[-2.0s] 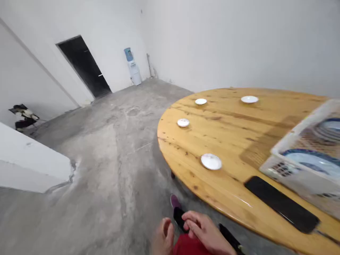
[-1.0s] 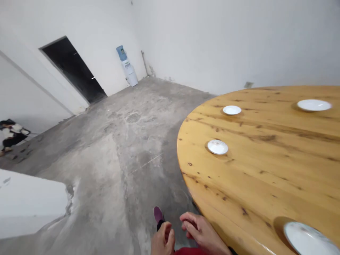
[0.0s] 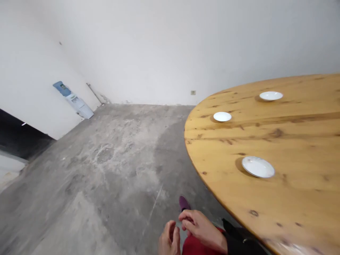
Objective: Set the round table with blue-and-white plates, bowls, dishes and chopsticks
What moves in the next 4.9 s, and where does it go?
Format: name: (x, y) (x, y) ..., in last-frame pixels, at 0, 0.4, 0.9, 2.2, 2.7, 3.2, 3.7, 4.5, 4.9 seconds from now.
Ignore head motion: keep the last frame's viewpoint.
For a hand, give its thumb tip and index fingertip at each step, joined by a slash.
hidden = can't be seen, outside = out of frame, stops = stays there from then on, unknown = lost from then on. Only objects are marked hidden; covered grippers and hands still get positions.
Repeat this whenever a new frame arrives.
small white dish with green motif: (271, 96) (271, 96) (271, 96) (271, 96) (271, 96) (274, 93) (226, 111) (223, 119) (225, 116)
left hand: (176, 225)/(179, 225) (152, 174)/(154, 179) (152, 137)/(154, 141) (220, 96)/(218, 99) (260, 87)/(255, 91) (266, 87)/(265, 90) (230, 101)/(225, 102) (227, 108)/(226, 109) (229, 107)/(226, 108)
right hand: (182, 224)/(179, 225) (162, 166)/(158, 168) (157, 137)/(156, 138) (201, 113)/(199, 120) unknown

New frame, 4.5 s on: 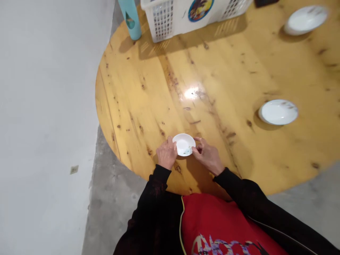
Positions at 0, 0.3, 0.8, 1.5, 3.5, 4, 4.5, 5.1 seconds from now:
small white dish with green motif: (184, 145) (179, 142) (201, 170) outside (262, 116) (266, 112) (280, 107) outside
left hand: (174, 143)/(171, 143) (171, 140)/(172, 143) (193, 167)/(195, 172) outside unknown
right hand: (192, 147)/(192, 139) (189, 144)/(189, 145) (215, 174)/(215, 171) outside (283, 106)/(265, 103) (286, 105)/(268, 103) (306, 104)/(287, 104) outside

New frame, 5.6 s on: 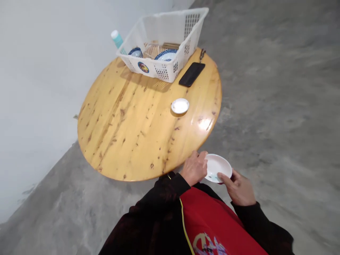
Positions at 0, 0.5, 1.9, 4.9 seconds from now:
small white dish with green motif: (217, 168) (211, 145) (183, 106) (232, 27)
left hand: (205, 160)/(206, 155) (199, 142)/(198, 138) (173, 109)/(173, 109) (224, 27)/(216, 37)
right hand: (219, 172)/(220, 174) (216, 146)/(215, 146) (189, 105)/(188, 104) (234, 20)/(224, 34)

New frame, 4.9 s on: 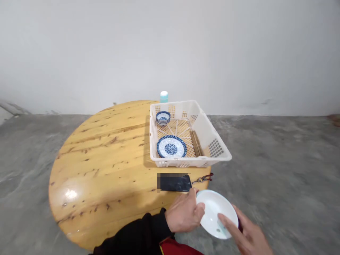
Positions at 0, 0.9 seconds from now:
small white dish with green motif: (216, 213) (182, 126)
left hand: (204, 205)/(201, 197) (180, 127)/(179, 126)
right hand: (219, 212)/(216, 203) (184, 127)/(180, 127)

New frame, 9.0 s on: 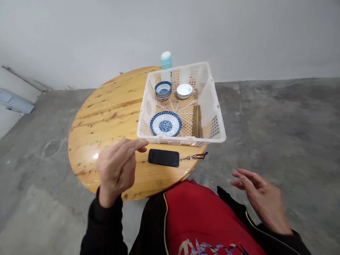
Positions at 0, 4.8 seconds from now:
large blue-and-white plate: (166, 125) (92, 248)
left hand: (130, 154)/(146, 150) outside/(83, 246)
right hand: (238, 173)/(236, 171) (80, 243)/(91, 235)

